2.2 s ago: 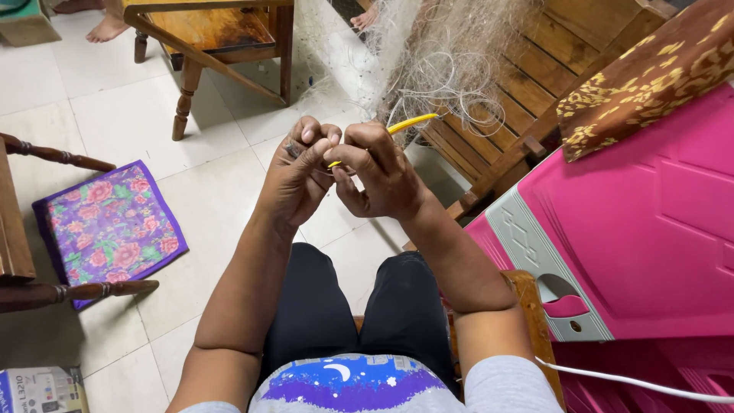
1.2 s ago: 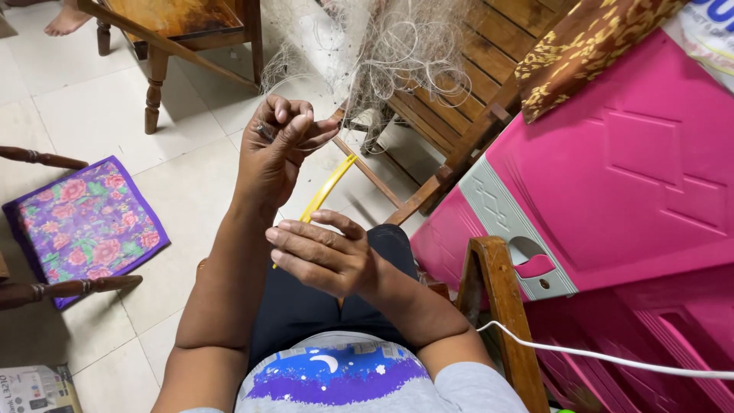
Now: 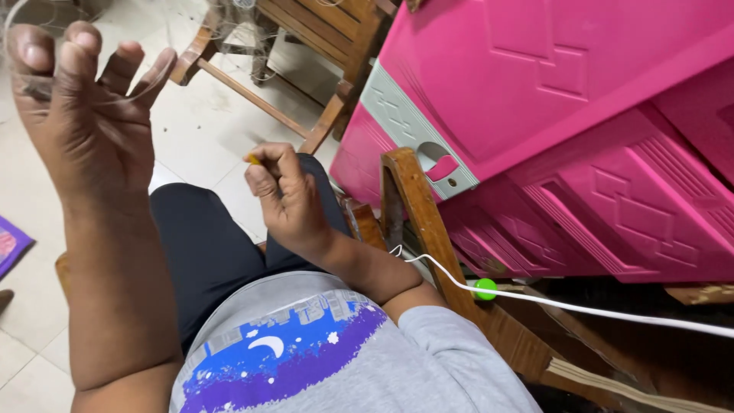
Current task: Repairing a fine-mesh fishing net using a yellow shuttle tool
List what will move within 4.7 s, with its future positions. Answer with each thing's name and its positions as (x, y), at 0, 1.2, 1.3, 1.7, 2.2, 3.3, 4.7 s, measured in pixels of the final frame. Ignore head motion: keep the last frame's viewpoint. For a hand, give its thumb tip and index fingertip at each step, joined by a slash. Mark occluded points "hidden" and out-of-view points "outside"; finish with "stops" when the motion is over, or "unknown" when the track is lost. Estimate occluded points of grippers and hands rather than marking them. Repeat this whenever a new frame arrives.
yellow netting shuttle: (255, 161) hidden hidden (240, 221) (249, 173) (191, 100) (195, 97)
fine-mesh fishing net: (218, 17) outside outside outside outside outside outside
left hand: (86, 37)/(47, 64) (177, 64)/(156, 42) (179, 69)/(160, 35) (108, 65)/(119, 72) (96, 77)/(114, 76) (125, 86)/(128, 45) (152, 114)/(131, 47)
right hand: (255, 170)/(252, 157) (234, 222)/(212, 206) (237, 225)/(215, 208) (237, 220)/(213, 199) (256, 186)/(231, 144) (178, 99)/(177, 88) (192, 94)/(186, 87)

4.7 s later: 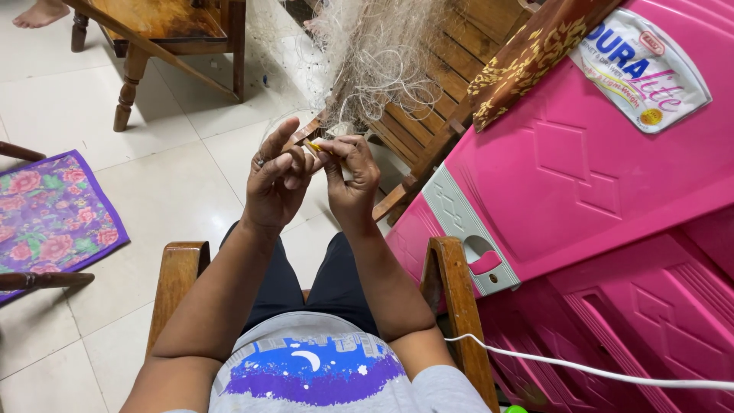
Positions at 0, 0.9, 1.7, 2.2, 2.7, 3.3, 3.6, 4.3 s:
yellow netting shuttle: (322, 151) (274, 223) (241, 322) (236, 324) (257, 346) (255, 352) (270, 345) (327, 125)
fine-mesh fishing net: (376, 60) (378, 59) (363, 60) (359, 74) (357, 78) (357, 81) (358, 85) (358, 60)
left hand: (287, 158)/(291, 117) (271, 149)/(272, 108) (277, 141)/(255, 101) (279, 135)/(255, 98) (273, 125)/(251, 93) (277, 119)/(251, 90) (280, 118)/(255, 88) (275, 114)/(243, 73)
right hand: (321, 149)/(319, 144) (262, 258)/(249, 256) (239, 324)/(220, 327) (232, 337)/(211, 335) (261, 363)/(234, 374) (262, 364)/(229, 383) (255, 384)/(239, 394) (348, 120)/(331, 108)

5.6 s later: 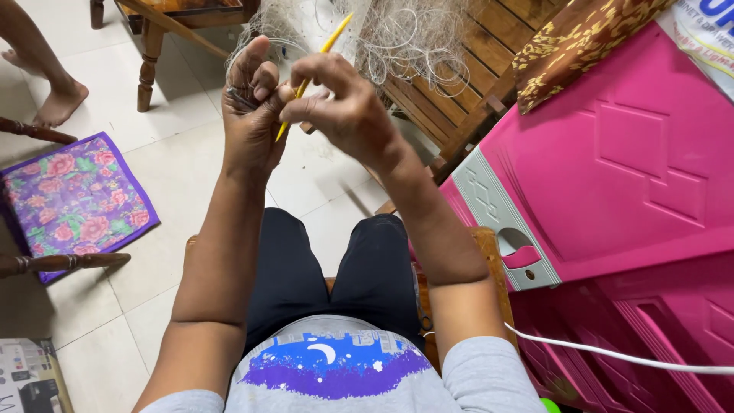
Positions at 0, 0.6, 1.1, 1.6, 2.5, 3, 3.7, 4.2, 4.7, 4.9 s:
yellow netting shuttle: (307, 78) (389, 150) (389, 196) (365, 220) (353, 232) (360, 223) (341, 232) (351, 235) (356, 239) (373, 228)
fine-mesh fishing net: (378, 44) (378, 55) (377, 73) (377, 77) (386, 62) (384, 64) (384, 68) (385, 65) (402, 46) (399, 42)
left hand: (289, 90)/(263, 42) (280, 78)/(245, 41) (295, 92)/(265, 56) (282, 136)/(279, 106) (291, 144)/(270, 126) (324, 156)/(280, 134) (294, 131)/(291, 137) (296, 140)/(290, 134) (306, 154)/(283, 133) (300, 166)/(282, 142)
right hand: (286, 102)/(285, 110) (364, 144)/(371, 112) (358, 177)/(352, 172) (330, 207)/(320, 207) (316, 220)/(307, 218) (321, 216)/(310, 207) (320, 241)/(303, 226) (329, 236)/(313, 226) (333, 239)/(320, 227) (354, 230)/(349, 203)

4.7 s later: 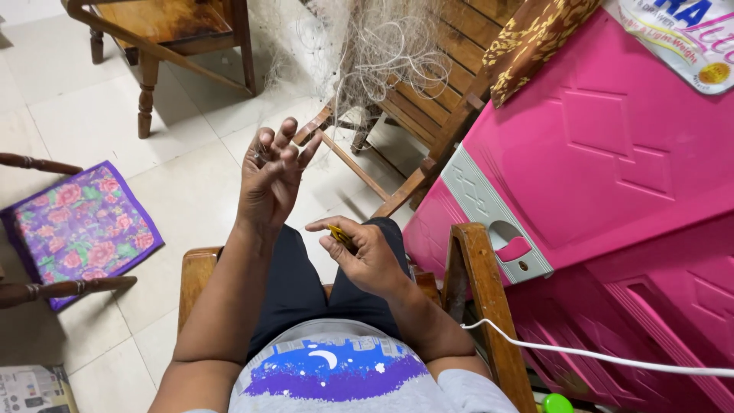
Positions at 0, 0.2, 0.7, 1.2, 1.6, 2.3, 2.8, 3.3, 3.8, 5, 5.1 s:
yellow netting shuttle: (343, 237) (358, 226) (302, 233) (322, 173) (323, 167) (354, 184) (381, 187) (444, 207) (332, 268) (319, 127) (317, 135)
fine-mesh fishing net: (369, 53) (367, 50) (372, 54) (365, 56) (365, 60) (368, 61) (357, 65) (352, 64) (355, 56) (359, 52) (360, 50)
left hand: (290, 161)/(266, 143) (285, 173)/(266, 151) (309, 169)/(278, 157) (286, 171)/(269, 154) (271, 159)/(280, 155) (307, 175)/(290, 160) (287, 165)/(267, 157) (277, 158)/(260, 154) (307, 145)/(277, 153) (307, 138)/(292, 136) (306, 136)/(295, 136)
right hand: (321, 239)/(308, 229) (340, 229)/(334, 204) (303, 234)/(277, 210) (317, 176)/(318, 162) (316, 168)/(318, 158) (350, 194)/(357, 187) (366, 190)/(361, 167) (402, 186)/(400, 185) (287, 254)/(279, 254) (307, 138)/(302, 119) (292, 155)/(280, 133)

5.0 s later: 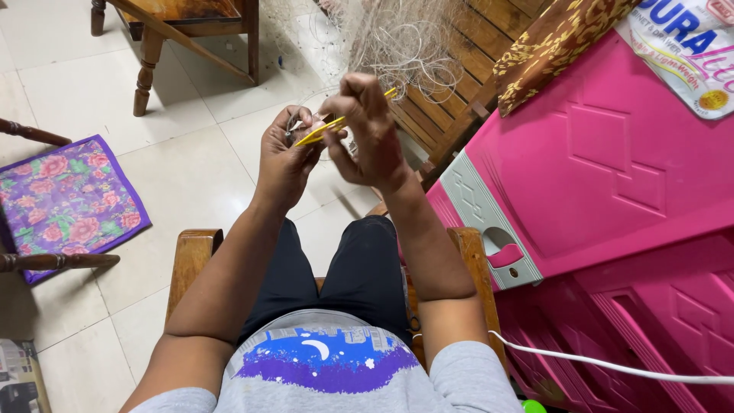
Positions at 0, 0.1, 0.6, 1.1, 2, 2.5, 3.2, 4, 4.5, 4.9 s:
yellow netting shuttle: (342, 119) (338, 127) (299, 192) (378, 205) (342, 272) (330, 247) (333, 167) (349, 190) (361, 187) (369, 186)
fine-mesh fishing net: (384, 50) (384, 50) (385, 53) (377, 52) (374, 41) (375, 36) (374, 44) (378, 51) stops
left hand: (324, 130)/(309, 126) (321, 128)/(310, 127) (319, 125)/(305, 125) (286, 124)/(272, 122) (286, 128)/(243, 120) (277, 108)/(237, 111) (285, 121)/(251, 117) (300, 136)/(255, 127) (294, 142)/(251, 125) (284, 143)/(249, 127)
right hand: (328, 129)/(325, 109) (311, 145)/(303, 121) (288, 222)/(273, 217) (352, 204)/(363, 177) (305, 271)/(293, 262) (282, 257)/(279, 248) (305, 155)/(308, 150) (305, 175)/(311, 157) (317, 172)/(326, 152) (323, 171)/(333, 152)

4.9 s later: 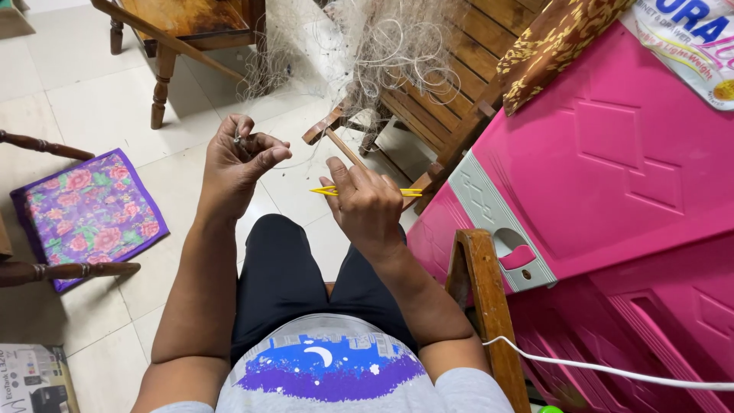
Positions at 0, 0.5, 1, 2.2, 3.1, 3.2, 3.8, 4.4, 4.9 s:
yellow netting shuttle: (367, 192) (365, 192) (354, 201) (352, 200) (360, 191) (363, 197) (379, 168) (359, 171) (329, 203)
fine-mesh fishing net: (372, 54) (371, 53) (375, 56) (376, 56) (377, 63) (378, 60) (375, 61) (385, 60) (395, 61)
left hand: (283, 152)/(248, 137) (276, 149)/(254, 137) (302, 157)/(262, 142) (296, 156)/(252, 139) (273, 143)/(261, 138) (267, 142)/(263, 138) (275, 145)/(277, 145) (289, 152)/(292, 153) (287, 170)/(301, 170)
right hand: (321, 177)/(331, 158) (319, 180)/(329, 160) (308, 191)/(314, 168) (310, 197)/(316, 163) (319, 190)/(328, 152) (319, 200)/(329, 153) (348, 163)/(344, 152) (327, 171)/(332, 165) (300, 211)/(298, 213)

